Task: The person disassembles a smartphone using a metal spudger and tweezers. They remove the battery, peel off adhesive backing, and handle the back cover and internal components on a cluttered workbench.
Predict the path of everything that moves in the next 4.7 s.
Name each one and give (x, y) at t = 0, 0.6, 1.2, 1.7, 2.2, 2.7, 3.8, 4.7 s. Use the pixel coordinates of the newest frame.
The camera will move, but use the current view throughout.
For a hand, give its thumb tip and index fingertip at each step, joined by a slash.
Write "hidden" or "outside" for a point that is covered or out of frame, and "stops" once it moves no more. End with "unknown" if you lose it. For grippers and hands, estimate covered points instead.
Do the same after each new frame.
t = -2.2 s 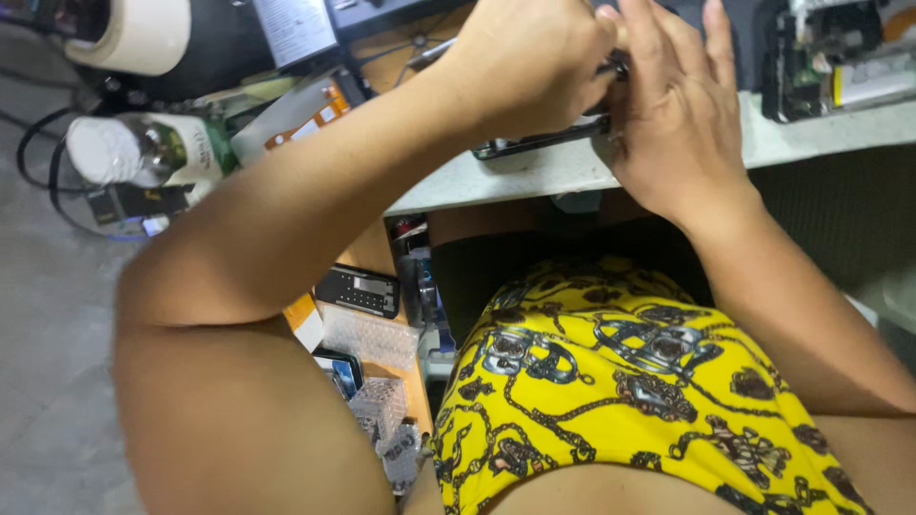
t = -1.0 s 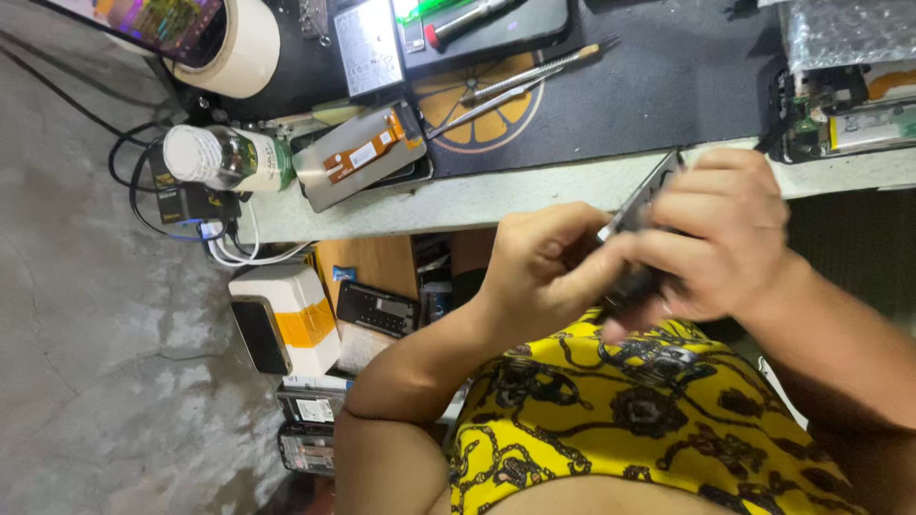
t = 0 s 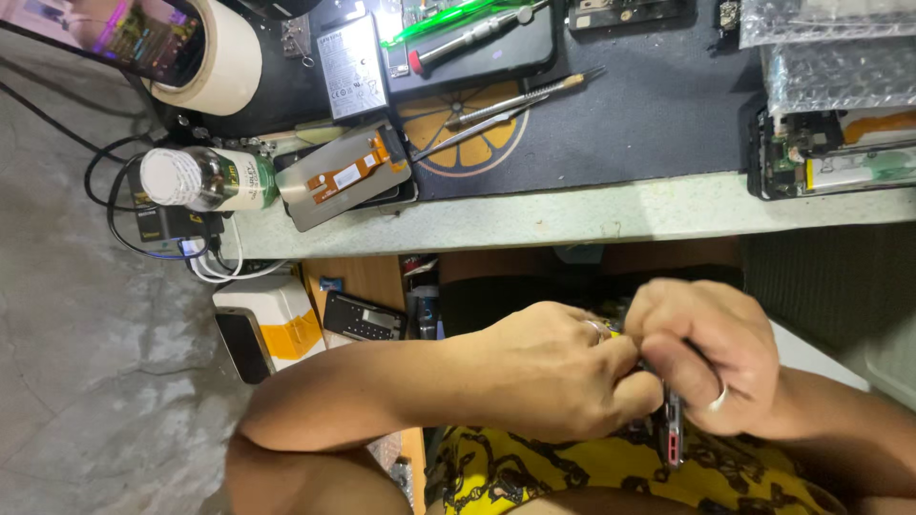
opened smartphone chassis: (666, 386) (644, 380) (638, 385) (639, 378) (634, 381) (641, 380) (646, 363) (650, 351)
left hand: (622, 402)/(610, 388) (624, 418)/(620, 400) (617, 461)/(597, 444) (636, 450)/(618, 422) (630, 468)/(607, 452) (621, 463)/(598, 443) (613, 436)/(615, 402) (621, 431)/(622, 391)
right hand: (659, 346)/(661, 353) outside/(673, 436) (680, 464)/(703, 464) (658, 502)/(674, 457) (683, 492)/(726, 488) (688, 495)/(709, 469) (710, 429)/(725, 430) (746, 417)/(728, 413)

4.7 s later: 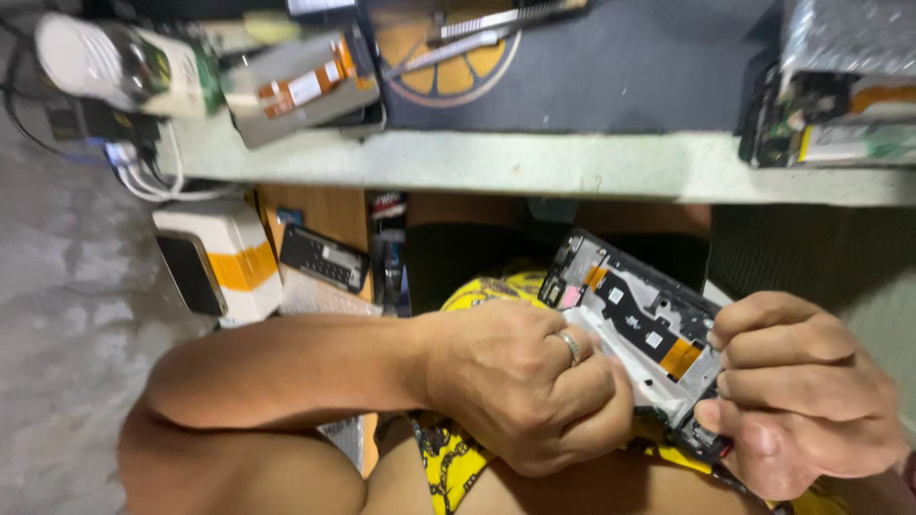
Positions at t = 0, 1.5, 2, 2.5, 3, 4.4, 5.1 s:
opened smartphone chassis: (644, 329) (629, 155) (673, 75) (679, 66) (672, 109) (651, 122) (623, 95)
silver Tecno phone battery: (598, 358) (548, 173) (603, 87) (626, 95) (573, 77) (379, 81) (498, 46)
left hand: (605, 415)/(612, 374) (550, 246)/(569, 213) (545, 183)/(537, 111) (613, 186)/(604, 86) (552, 113)/(544, 84) (394, 139)/(371, 99) (506, 109)/(477, 77)
right hand: (737, 406)/(715, 398) (726, 170)/(798, 49) (672, 164)/(744, 55) (648, 152)/(722, 72) (656, 201)/(717, 93) (640, 219)/(733, 115) (562, 194)/(608, 118)

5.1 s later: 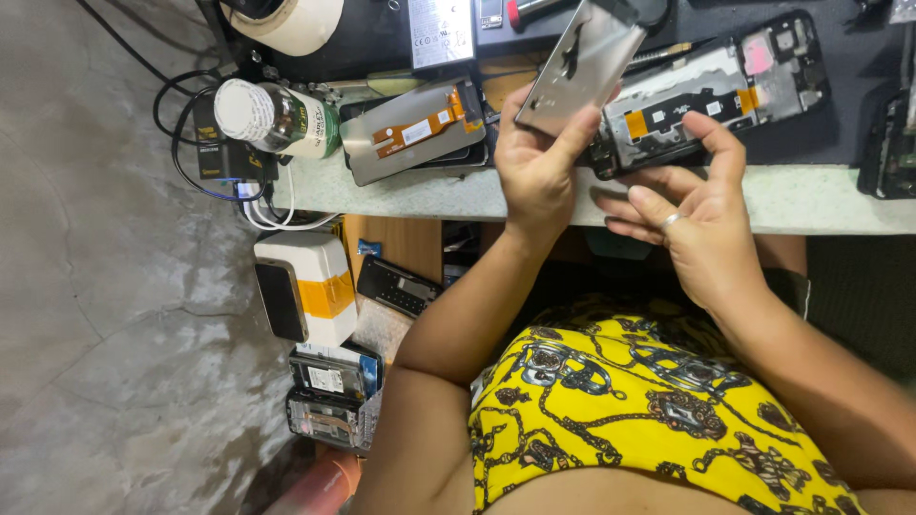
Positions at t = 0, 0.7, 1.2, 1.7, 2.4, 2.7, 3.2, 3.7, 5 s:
opened smartphone chassis: (704, 97) (693, 129) (703, 136) stops
silver Tecno phone battery: (584, 64) (569, 35) outside outside outside (748, 9) (728, 30) (727, 28) outside
left hand: (589, 117)/(562, 92) (583, 89)/(552, 68) outside (753, 41)/outside (760, 20)/outside outside/(697, 5) outside/(685, 13) outside outside
right hand: (639, 194)/(683, 126) (669, 177)/(688, 112) outside (784, 4)/outside outside outside outside outside (705, 9)/(746, 1)

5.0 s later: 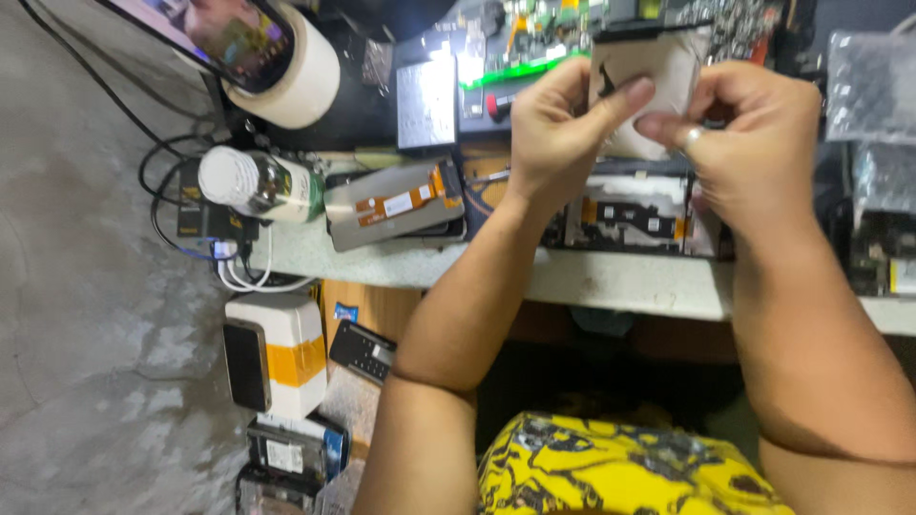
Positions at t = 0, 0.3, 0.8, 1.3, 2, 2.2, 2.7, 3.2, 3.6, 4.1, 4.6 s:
silver Tecno phone battery: (644, 89) (644, 100) (716, 57) (677, 48) (680, 56) (679, 50) (706, 61) (727, 85) (689, 56) (738, 58) (694, 98)
left hand: (644, 87)/(630, 100) (640, 88)/(641, 80) (665, 119)/(664, 80) (664, 96)/(654, 86) (648, 79)/(653, 75) (655, 78)/(655, 75) (680, 120)/(672, 84) (687, 127)/(686, 115) (680, 122)/(671, 73) (682, 107)/(681, 81) (659, 111)/(643, 53)
right hand: (651, 119)/(680, 116) (651, 120)/(675, 109) (729, 57)/(754, 80) (660, 101)/(699, 98) (681, 97)/(693, 86) (684, 90)/(706, 97) (703, 92)/(718, 86) (773, 68)/(774, 70) (761, 86)/(737, 52) (745, 56)/(764, 40) (711, 82)/(723, 73)

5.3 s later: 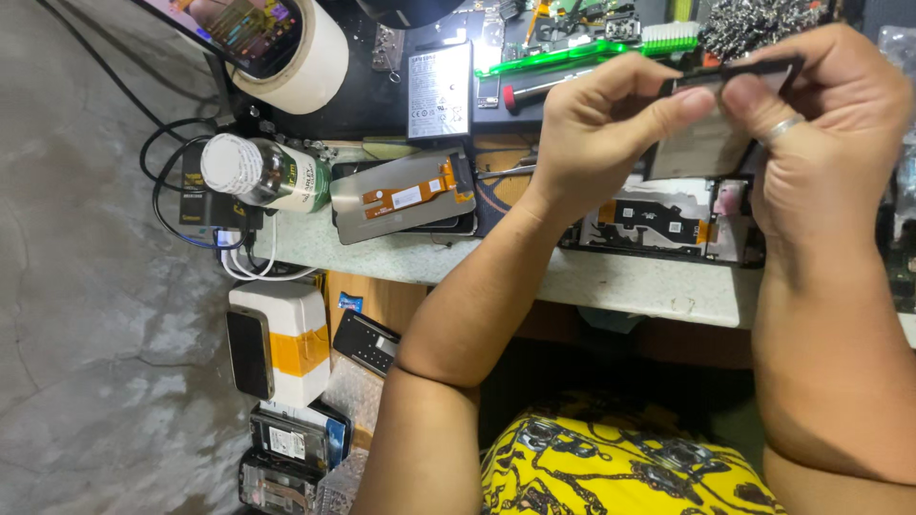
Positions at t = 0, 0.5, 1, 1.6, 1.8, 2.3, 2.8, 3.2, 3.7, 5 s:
silver Tecno phone battery: (716, 122) (735, 106) (730, 102) (753, 77) (782, 92) (805, 103) (749, 45) (737, 60) (714, 110) (669, 93)
left hand: (694, 107)/(691, 106) (705, 124)/(689, 139) (698, 123)/(671, 138) (707, 117)/(697, 132) (731, 141)/(701, 142) (750, 171)/(703, 168) (717, 116)/(696, 128) (721, 144)/(724, 119) (696, 94)/(698, 80) (623, 66)/(642, 63)
right hand: (727, 80)/(759, 81) (809, 66)/(805, 79) (738, 90)/(761, 54) (820, 62)/(798, 48) (771, 78)/(784, 62) (850, 72)/(835, 102) (780, 43)/(766, 37) (784, 59)/(758, 72) (795, 60)/(769, 87) (760, 100)/(755, 105)

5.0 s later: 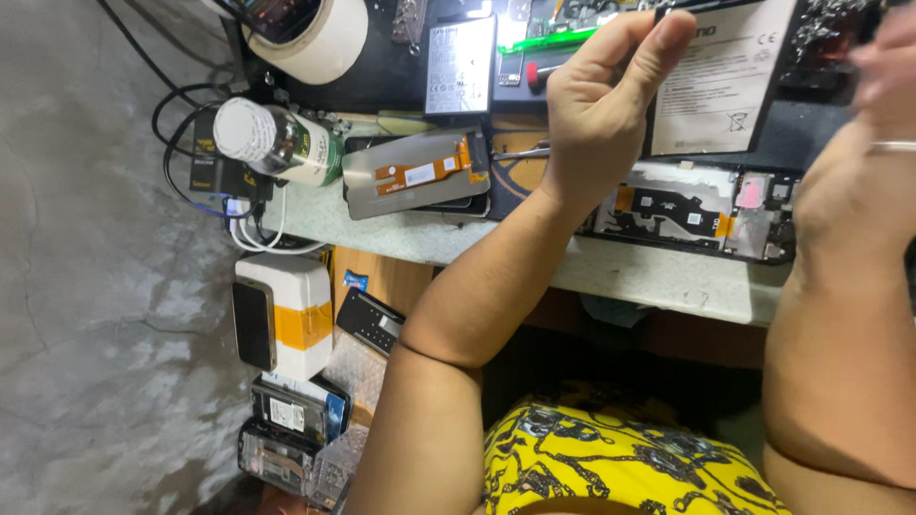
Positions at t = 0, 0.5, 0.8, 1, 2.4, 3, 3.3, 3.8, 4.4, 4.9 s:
opened smartphone chassis: (693, 206) (693, 206) (693, 206) (693, 206) (693, 206) (693, 206) (693, 206) (693, 206) (673, 197) (676, 199)
silver Tecno phone battery: (719, 79) (745, 114) (741, 105) (725, 106) (661, 93) (519, 111) (445, 100) (450, 80) (466, 58) (466, 58)
left hand: (672, 46)/(691, 44) (718, 79)/(726, 65) (703, 89)/(709, 97) (696, 84)/(692, 111) (653, 159)/(641, 128) (531, 163)/(499, 135) (465, 131)/(433, 107) (497, 104)/(446, 75) (596, 225)/(598, 210) (601, 230)/(581, 222)
right hand: (815, 93)/(806, 98) (797, 121)/(782, 112) (787, 71)/(757, 72) (773, 73)/(743, 72) (704, 83)/(700, 78) (640, 146)/(601, 100) (717, 119)/(659, 123) (739, 97)/(711, 96) (761, 220)/(780, 208) (731, 232)/(732, 221)

